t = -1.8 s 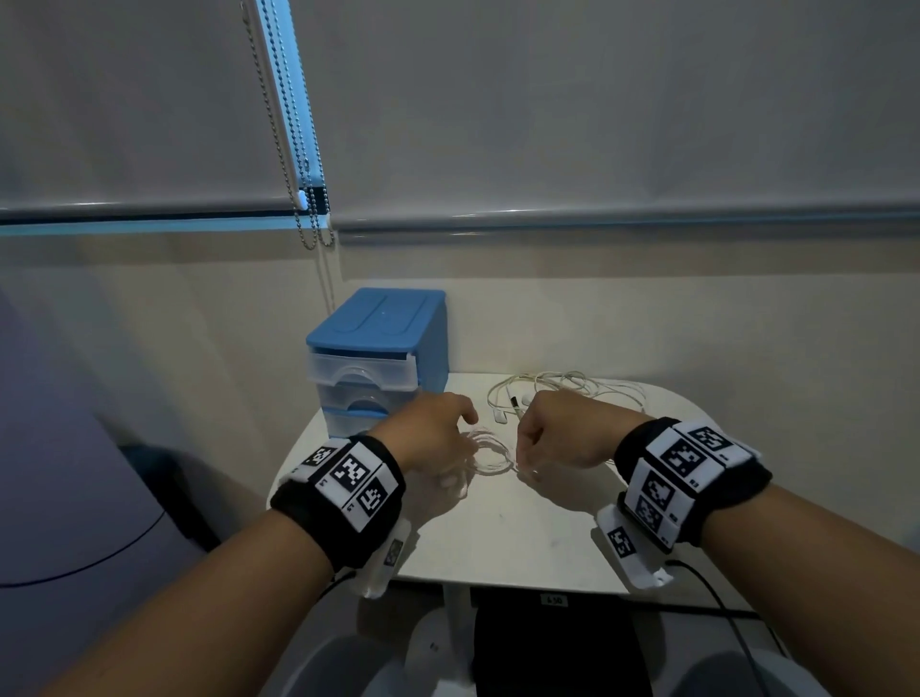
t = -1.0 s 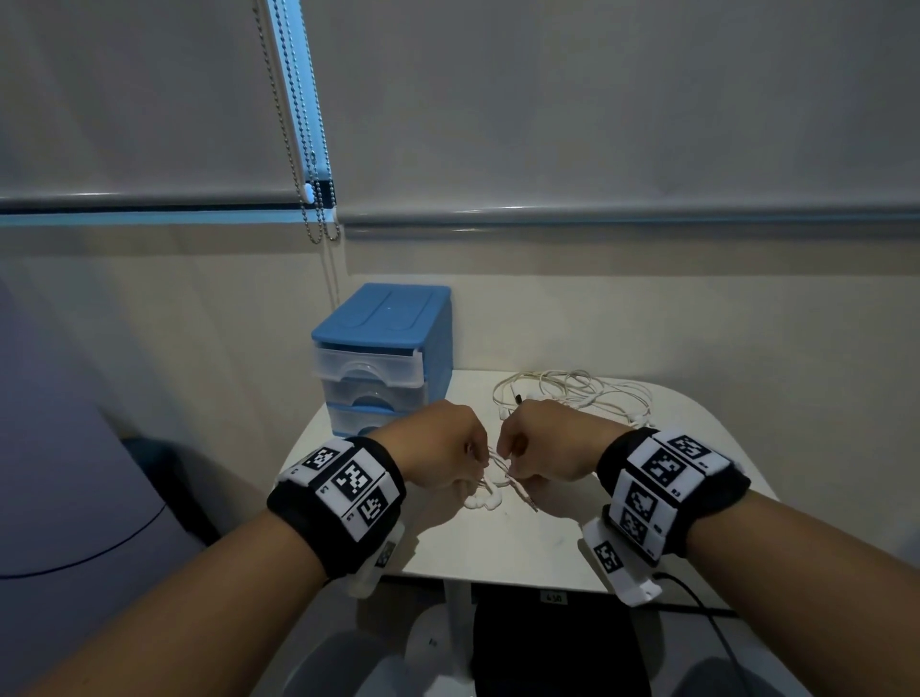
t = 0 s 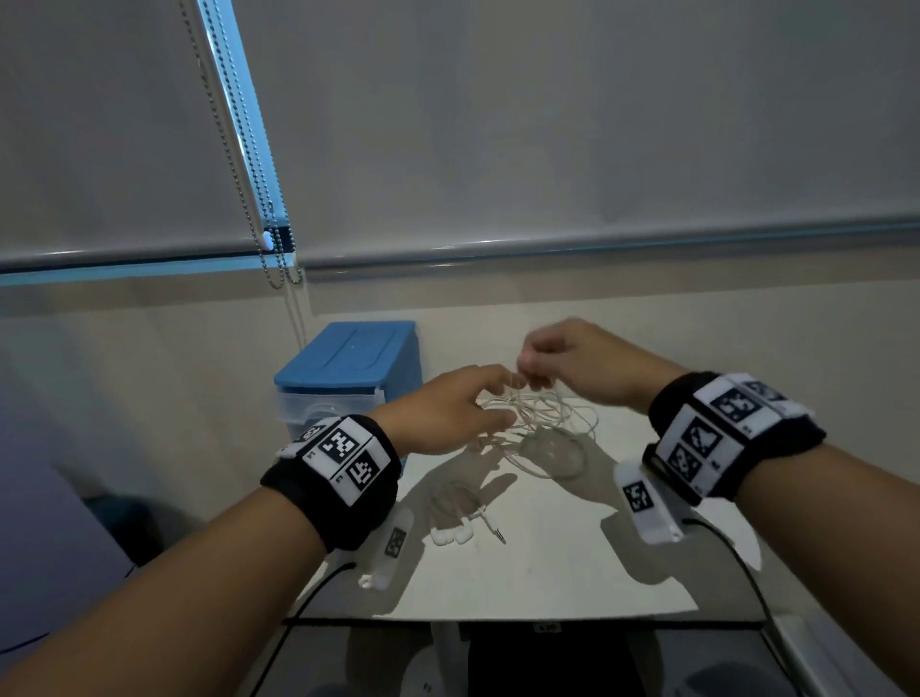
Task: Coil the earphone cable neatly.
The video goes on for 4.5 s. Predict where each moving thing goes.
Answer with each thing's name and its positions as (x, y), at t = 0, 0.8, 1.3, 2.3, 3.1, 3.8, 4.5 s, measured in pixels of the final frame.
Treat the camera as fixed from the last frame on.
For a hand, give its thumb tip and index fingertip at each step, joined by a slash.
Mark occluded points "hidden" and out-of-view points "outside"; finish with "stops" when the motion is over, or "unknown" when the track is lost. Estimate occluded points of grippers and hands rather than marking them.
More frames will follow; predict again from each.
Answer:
white wired earphones: (546, 410) (546, 277) (550, 362) (540, 233) (564, 175) (521, 211) (498, 262)
left hand: (517, 413)/(521, 393) (476, 325)/(491, 331) (507, 290)/(542, 344) (412, 197)/(441, 182) (379, 162)/(399, 136) (471, 198)/(497, 187) (480, 251)/(492, 285)
right hand: (519, 361)/(528, 385) (564, 295)/(576, 319) (519, 329)/(518, 352) (601, 289)/(611, 330) (705, 257)/(686, 273) (511, 229)/(502, 253) (519, 304)/(498, 284)

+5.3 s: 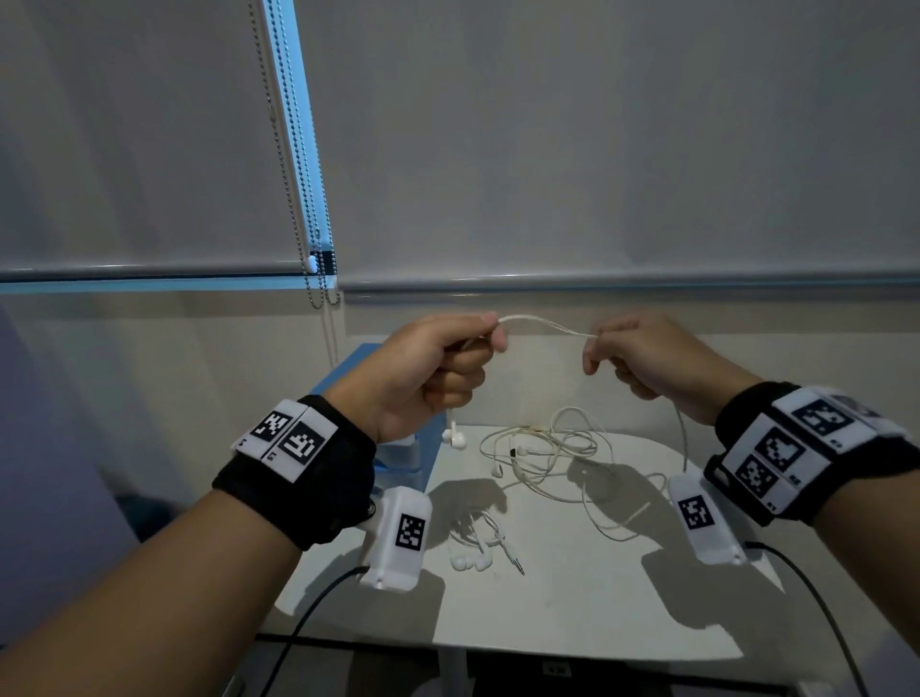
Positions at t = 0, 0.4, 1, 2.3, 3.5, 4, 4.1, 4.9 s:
white wired earphones: (535, 320) (505, 357) (539, 351) (522, 316) (489, 302) (530, 329) (535, 335) (537, 334)
left hand: (493, 318)/(501, 349) (468, 311)/(490, 296) (521, 345)/(552, 377) (493, 291)/(527, 315) (491, 254)/(520, 250) (521, 308)/(552, 337) (528, 304)/(564, 332) (529, 320)/(563, 344)
right hand: (594, 353)/(592, 372) (514, 401)/(527, 436) (552, 318)/(574, 345) (569, 321)/(582, 354) (531, 321)/(522, 356) (561, 280)/(577, 310) (566, 287)/(580, 320) (566, 292)/(586, 323)

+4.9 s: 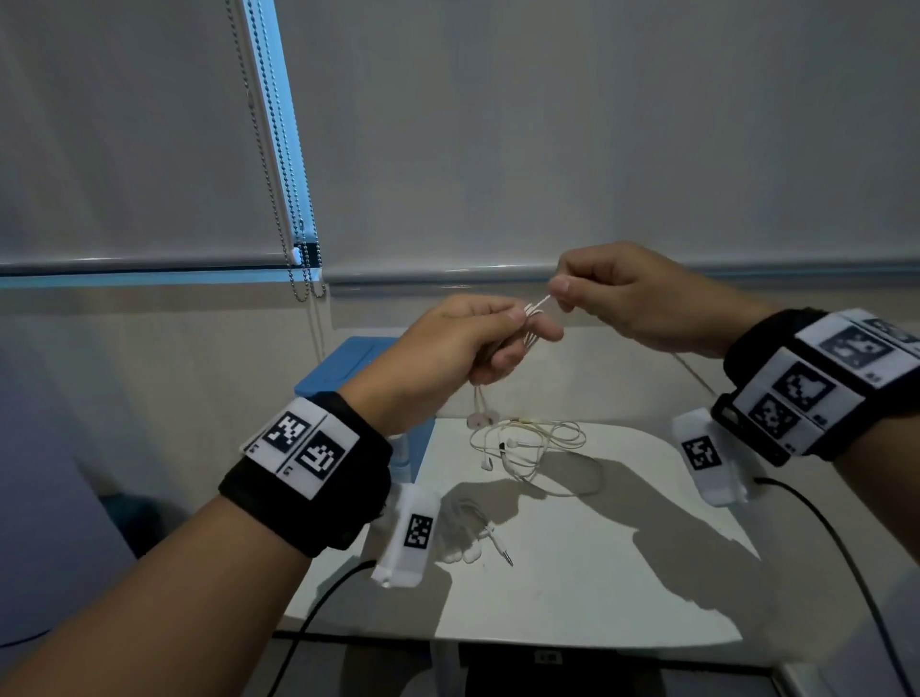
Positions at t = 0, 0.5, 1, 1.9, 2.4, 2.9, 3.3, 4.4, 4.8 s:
white wired earphones: (523, 325) (474, 314) (516, 331) (461, 319) (496, 384) (509, 362) (486, 351) (483, 336) (476, 371)
left hand: (515, 310)/(549, 334) (468, 272)/(488, 259) (501, 293)/(518, 327) (441, 287)/(474, 284) (510, 321)/(525, 382) (506, 326)/(520, 360) (476, 313)/(499, 349) (472, 317)/(479, 306) (470, 370)/(484, 337)
right hand: (553, 281)/(573, 312) (498, 390)/(508, 421) (537, 294)/(524, 321) (522, 364)/(504, 379) (499, 395)/(523, 401) (527, 324)/(537, 340) (485, 346)/(480, 329) (505, 353)/(489, 335) (533, 378)/(507, 370)

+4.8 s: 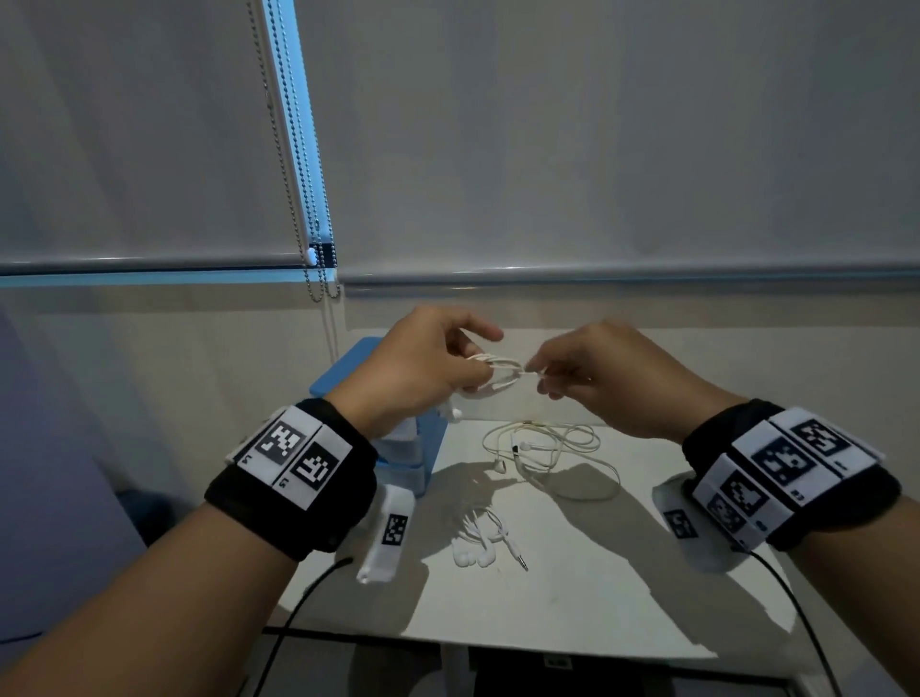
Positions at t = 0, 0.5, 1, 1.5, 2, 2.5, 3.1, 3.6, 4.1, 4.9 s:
white wired earphones: (493, 374) (500, 396) (544, 454) (568, 529) (558, 545) stops
cream flat-cable earphones: (548, 453) (548, 453) (548, 453) (548, 453) (548, 453) (548, 453) (526, 445) (548, 381) (556, 399) (573, 299)
left hand: (487, 373)/(502, 339) (509, 389)/(513, 379) (529, 442)/(532, 431) (551, 514)/(552, 497) (550, 515)/(555, 499) (543, 502)/(543, 489) (502, 447)/(506, 428) (525, 377)/(517, 391) (482, 320)/(498, 326) (502, 271)/(525, 263)
right hand: (550, 382)/(523, 373) (527, 421)/(512, 393) (587, 451)/(572, 457) (615, 510)/(613, 521) (585, 525)/(580, 526) (577, 496)/(576, 502) (532, 464)/(546, 466) (542, 345)/(542, 352) (630, 351)/(623, 365) (610, 328)/(608, 276)

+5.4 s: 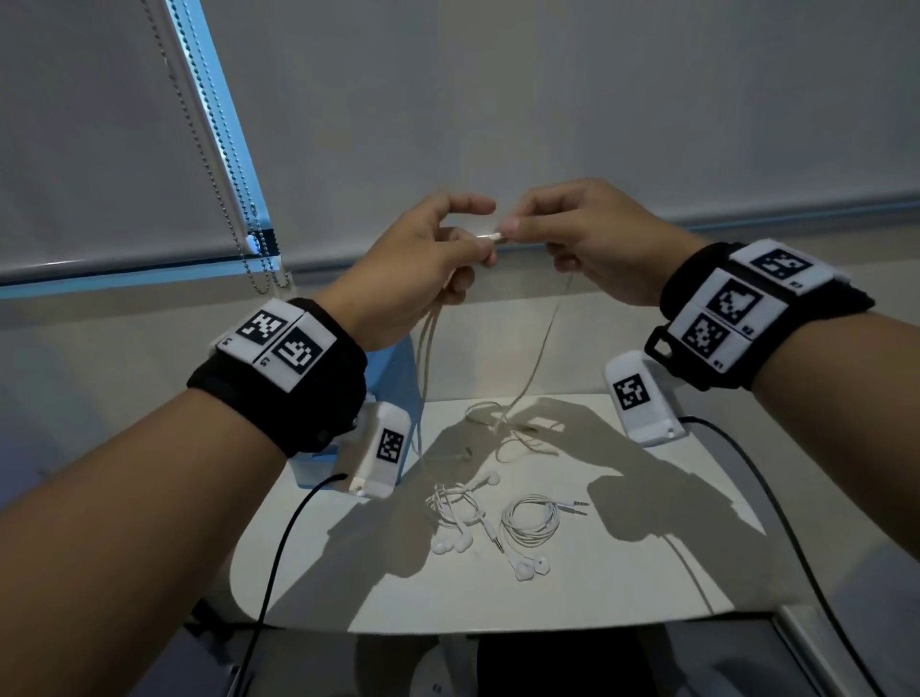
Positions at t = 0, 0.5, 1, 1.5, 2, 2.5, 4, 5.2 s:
cream flat-cable earphones: (486, 251) (513, 242) (515, 286) (505, 267) (449, 243) (433, 295) (482, 302) (436, 249)
left hand: (479, 248)/(488, 214) (473, 244)/(485, 266) (496, 240)/(503, 261) (480, 262)/(461, 302) (395, 214)/(428, 218) (433, 267)/(440, 235) (491, 298)/(519, 305) (425, 197)/(457, 189)
right hand: (503, 234)/(504, 244) (602, 214)/(607, 231) (524, 270)/(504, 262) (532, 264)/(526, 291) (516, 279)/(519, 307) (468, 332)/(495, 366) (516, 260)/(544, 283) (547, 238)/(528, 261)

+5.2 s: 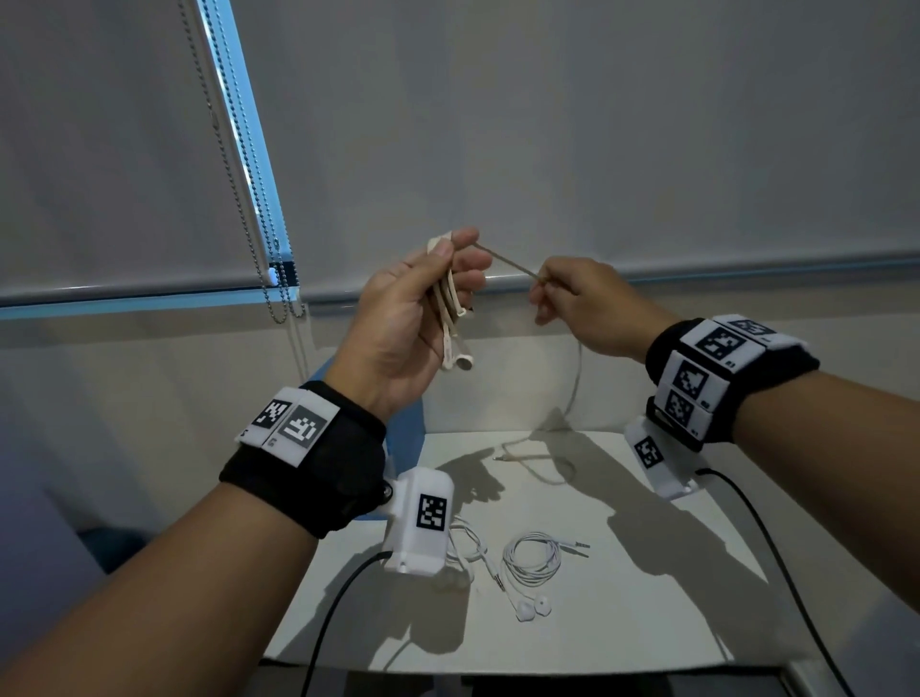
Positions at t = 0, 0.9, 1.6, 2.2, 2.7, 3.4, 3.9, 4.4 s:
cream flat-cable earphones: (450, 290) (487, 270) (491, 277) (437, 251) (497, 298) (434, 290) (477, 315) (441, 321)
left hand: (444, 245)/(473, 238) (495, 279)/(503, 271) (497, 247)/(524, 246) (448, 239)/(448, 206) (497, 291)/(527, 294) (446, 272)/(466, 280) (465, 285)/(502, 308) (449, 312)/(467, 307)
right hand: (555, 283)/(536, 303) (532, 263)/(542, 289) (512, 253)/(544, 295) (488, 295)/(521, 331) (538, 242)/(557, 263) (473, 362)/(504, 392) (547, 263)/(558, 295) (473, 382)/(466, 398)

